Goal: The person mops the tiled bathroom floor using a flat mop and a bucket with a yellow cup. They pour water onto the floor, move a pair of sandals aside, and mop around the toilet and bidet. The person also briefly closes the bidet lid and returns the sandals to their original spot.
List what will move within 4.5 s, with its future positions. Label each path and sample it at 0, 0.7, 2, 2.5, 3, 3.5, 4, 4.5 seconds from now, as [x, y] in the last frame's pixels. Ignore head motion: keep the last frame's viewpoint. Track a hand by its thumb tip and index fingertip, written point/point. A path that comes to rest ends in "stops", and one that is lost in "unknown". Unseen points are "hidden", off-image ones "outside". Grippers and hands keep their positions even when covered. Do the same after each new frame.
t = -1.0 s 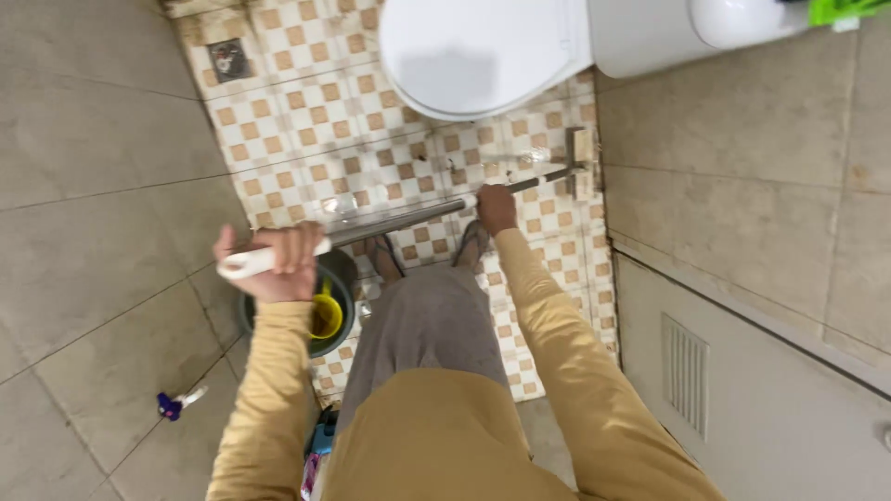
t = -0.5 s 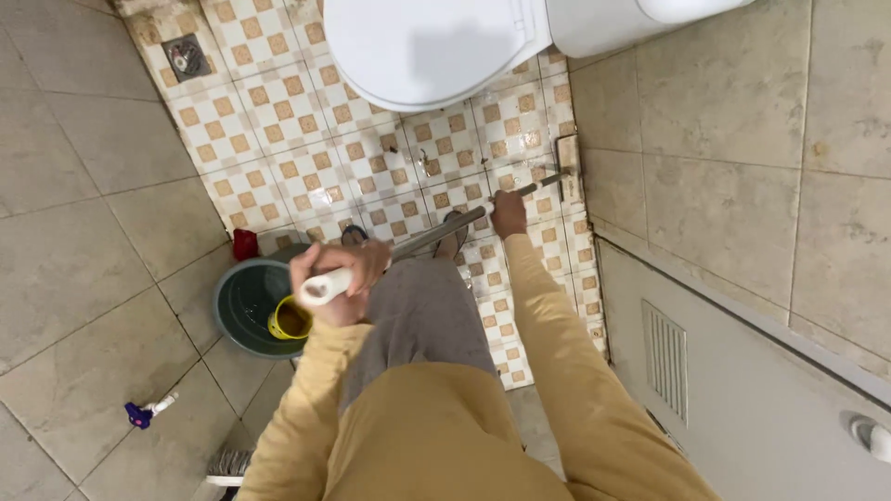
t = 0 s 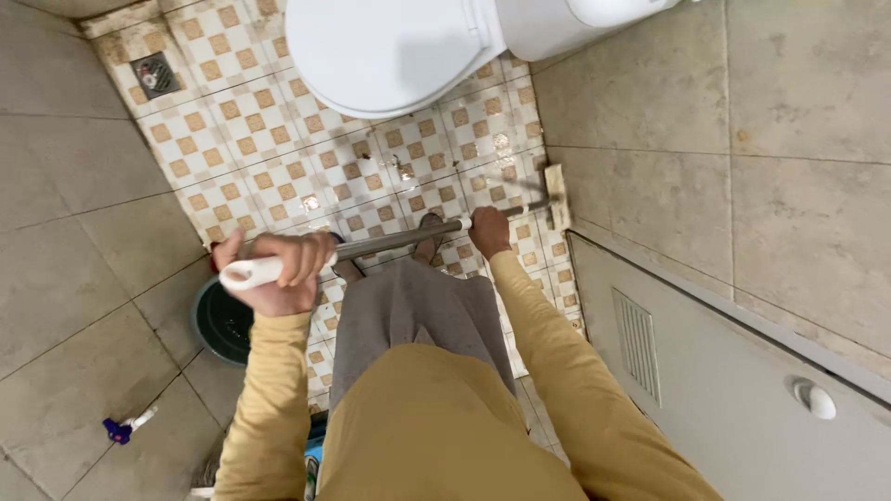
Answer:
long-handled flat mop with grey pole and white tip: [420, 234] [418, 223] [422, 192] [442, 216] [482, 190] [459, 173] [449, 190] [472, 188]
left hand: [229, 239]/[274, 281] [271, 251]/[316, 296] [282, 244]/[320, 214] [332, 206]/[341, 227] [411, 144]/[439, 195] [372, 143]/[423, 197] [342, 140]/[372, 177] [405, 140]/[437, 174]
right hand: [472, 224]/[479, 222] [466, 205]/[465, 205] [471, 162]/[470, 160] [491, 216]/[494, 213] [519, 194]/[515, 196] [491, 157]/[494, 161] [495, 198]/[499, 200] [507, 173]/[510, 178]

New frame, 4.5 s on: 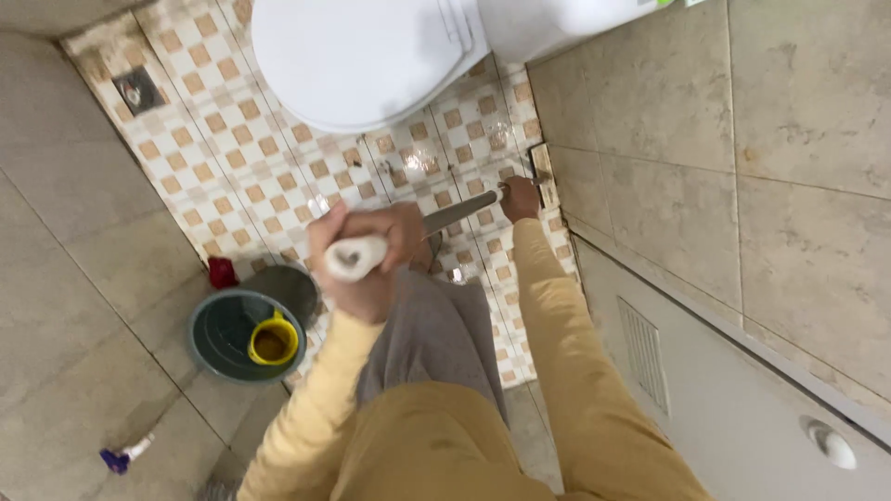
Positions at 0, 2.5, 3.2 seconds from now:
long-handled flat mop with grey pole and white tip: [452, 214] [427, 195] [382, 287]
left hand: [334, 213]/[376, 251] [294, 244]/[320, 241] [241, 363]/[285, 329]
right hand: [501, 182]/[504, 186] [487, 163]/[494, 155] [458, 247]/[454, 245]

